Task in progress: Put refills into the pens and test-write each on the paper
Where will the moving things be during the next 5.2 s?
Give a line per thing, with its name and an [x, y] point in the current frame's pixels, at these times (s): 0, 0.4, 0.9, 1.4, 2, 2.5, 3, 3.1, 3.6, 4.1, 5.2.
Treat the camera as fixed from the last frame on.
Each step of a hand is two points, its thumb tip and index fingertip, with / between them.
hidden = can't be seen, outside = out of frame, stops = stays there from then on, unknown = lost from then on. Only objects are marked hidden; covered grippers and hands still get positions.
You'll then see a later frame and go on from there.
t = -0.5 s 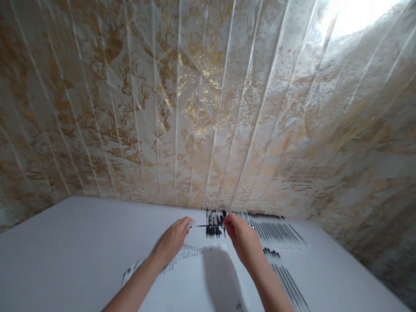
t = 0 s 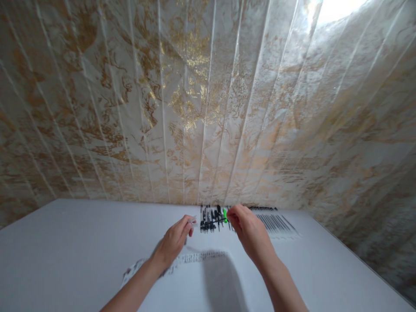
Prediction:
frosted clear pen: [193, 224] [193, 223] [190, 220] [160, 209] [164, 210] [161, 210] [168, 214] [168, 214] [172, 216] [185, 224] [195, 240]
thin pen refill: [213, 221] [213, 221] [200, 220] hidden hidden hidden hidden hidden hidden hidden hidden
small black end plug: [158, 249] [158, 249] [158, 249] [158, 249] [158, 249] [158, 249] [158, 249] [158, 249] [173, 242] [176, 260] [199, 240]
left hand: [191, 223]/[192, 232] [192, 224]/[193, 231] [188, 219]/[192, 221] [161, 206]/[166, 205] [164, 210]/[169, 209] [160, 211]/[165, 210] [167, 215]/[172, 213] [166, 215]/[171, 213] [171, 216]/[176, 215] [182, 224]/[187, 223] [193, 237]/[199, 240]
right hand: [231, 216]/[229, 220] [231, 215]/[229, 218] [202, 228]/[201, 212] [187, 230]/[181, 226] [196, 222]/[192, 221] [251, 219]/[250, 232] [227, 239]/[217, 236] [190, 246]/[180, 239] [191, 242]/[185, 236] [197, 259]/[188, 258] [208, 242]/[204, 241]

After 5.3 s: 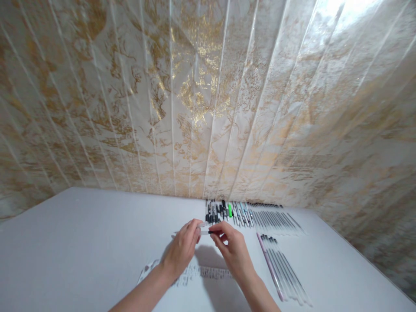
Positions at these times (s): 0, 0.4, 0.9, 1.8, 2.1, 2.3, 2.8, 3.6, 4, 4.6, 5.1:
frosted clear pen: [200, 231] [200, 233] [200, 234] [202, 236] [202, 236] [201, 235] [202, 235] [203, 232] [216, 233] [223, 273] [223, 265]
small black end plug: [211, 231] [207, 235] [204, 237] [207, 238] [205, 240] [204, 238] [204, 240] [208, 239] hidden [221, 298] [214, 259]
frosted clear pen cap: hidden hidden hidden hidden hidden hidden hidden hidden [203, 224] [192, 236] [185, 245]
left hand: [199, 228]/[204, 231] [199, 228]/[204, 230] [200, 230]/[206, 232] [201, 232]/[208, 231] [202, 232]/[208, 232] [201, 232]/[208, 231] [202, 232]/[208, 231] [203, 230]/[209, 227] [203, 230]/[212, 226] [190, 261]/[198, 262] [188, 243]/[190, 246]
right hand: [214, 235]/[210, 234] [211, 235]/[209, 236] [211, 235]/[207, 236] [213, 231]/[214, 249] [212, 231]/[213, 250] [212, 231]/[212, 240] [214, 230]/[215, 245] [215, 227]/[213, 245] [201, 246]/[208, 249] [203, 272]/[208, 277] [204, 265]/[208, 273]

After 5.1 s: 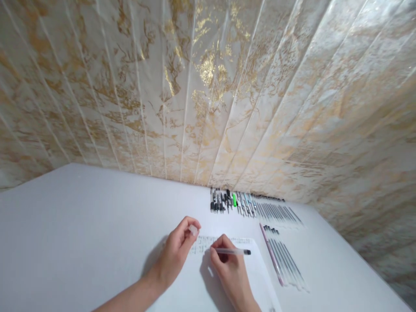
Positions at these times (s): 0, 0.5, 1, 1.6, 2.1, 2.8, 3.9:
frosted clear pen: [231, 251] [230, 252] [228, 251] [228, 251] [229, 251] [228, 252] [221, 268]
small black end plug: [247, 252] [247, 253] [244, 251] [245, 252] [246, 252] [245, 251] [243, 287]
frosted clear pen cap: [194, 230] [189, 232] [191, 233] [192, 235] [192, 235] [192, 236] [199, 249]
left hand: [197, 229]/[199, 231] [196, 232]/[197, 234] [199, 233]/[199, 238] [200, 234]/[200, 242] [199, 234]/[199, 241] [200, 234]/[200, 242] [200, 248]/[207, 252]
right hand: [212, 250]/[215, 257] [212, 251]/[214, 258] [209, 251]/[212, 258] [210, 251]/[213, 258] [212, 250]/[214, 256] [211, 252]/[213, 258] [210, 260]/[207, 264]

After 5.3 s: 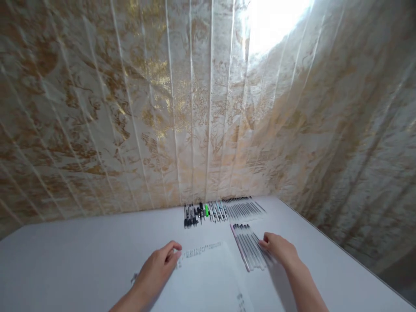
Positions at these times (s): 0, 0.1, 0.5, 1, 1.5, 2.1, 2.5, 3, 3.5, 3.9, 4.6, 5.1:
clear pen with black grip: hidden hidden hidden [177, 219] [179, 251] [179, 258] [193, 242] [202, 239] [201, 242] [199, 242] [211, 227] [202, 251]
small metal pen tip cone: hidden hidden hidden hidden hidden [161, 290] [161, 290] [161, 290] [161, 290] [161, 290] [162, 268] [163, 255]
left hand: [178, 253]/[181, 255] [176, 235]/[179, 234] [188, 212]/[190, 207] [170, 225]/[180, 219] [161, 264]/[175, 263] [167, 260]/[170, 260] [163, 260]/[164, 263] [153, 250]/[152, 255] [155, 251]/[155, 256] [157, 250]/[157, 257] [184, 288]/[186, 293] [171, 252]/[176, 250]
right hand: [264, 242]/[266, 248] [260, 236]/[262, 244] [265, 237]/[263, 243] [256, 233]/[254, 238] [203, 254]/[191, 249] [194, 258]/[186, 253] [205, 243]/[204, 243] [213, 239]/[212, 239] [213, 241]/[211, 240] [210, 242]/[208, 242] [216, 236]/[215, 241] [218, 253]/[218, 255]

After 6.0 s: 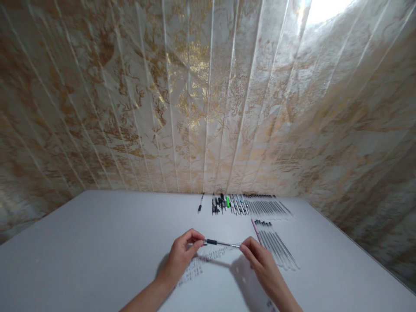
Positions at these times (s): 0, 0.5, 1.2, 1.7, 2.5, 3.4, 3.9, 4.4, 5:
clear pen with black grip: [224, 244] [222, 245] [225, 245] [216, 239] [205, 239] [207, 240] [216, 232] [219, 232] [240, 249]
pen cap with black clip: hidden hidden hidden [202, 242] [202, 234] [202, 234] [203, 238] [206, 245] [208, 247]
small metal pen tip cone: [204, 242] [204, 243] [208, 247] [207, 244] [201, 249] [201, 250] [213, 232] hidden hidden
left hand: [204, 242]/[203, 243] [204, 243]/[203, 244] [211, 249]/[211, 251] [195, 242]/[199, 242] [200, 235]/[202, 235] [200, 235]/[202, 235] [201, 240]/[204, 239] [207, 246]/[209, 248] [209, 248]/[211, 251]
right hand: [241, 244]/[244, 256] [240, 242]/[239, 255] [229, 238]/[233, 252] [215, 253]/[213, 251] [210, 260]/[211, 266] [210, 260]/[212, 266] [224, 243]/[224, 243] [217, 245]/[218, 248] [212, 246]/[211, 251]

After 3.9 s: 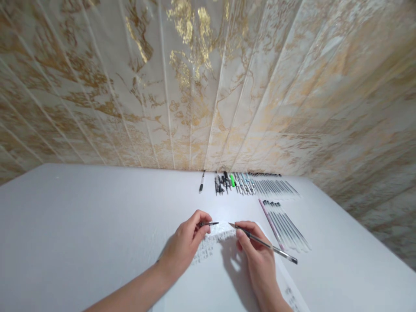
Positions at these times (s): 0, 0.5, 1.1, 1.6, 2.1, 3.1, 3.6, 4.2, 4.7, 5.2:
clear pen with black grip: [264, 244] [277, 246] [351, 299] [383, 243] [348, 237] [389, 273] stops
pen cap with black clip: [209, 224] [214, 232] [219, 238] [309, 201] [292, 208] stops
clear pen with black grip: [202, 182] [202, 182] [202, 182] [202, 182] [203, 175] [190, 197] [197, 208] [234, 199] [234, 205] [236, 206]
left hand: [207, 226]/[210, 225] [215, 234]/[217, 236] [220, 238]/[220, 240] [231, 248]/[236, 236] [210, 178]/[211, 172] [189, 212]/[200, 206] [193, 220]/[194, 217] [192, 217]/[199, 216] [193, 216]/[199, 217] [195, 217]/[201, 218]
right hand: [238, 230]/[235, 230] [229, 234]/[229, 236] [225, 237]/[223, 242] [316, 227]/[314, 228] [303, 218]/[298, 220] [278, 226]/[272, 226] [214, 208]/[201, 205] [249, 198]/[246, 198] [247, 203]/[245, 204] [248, 203]/[247, 205]

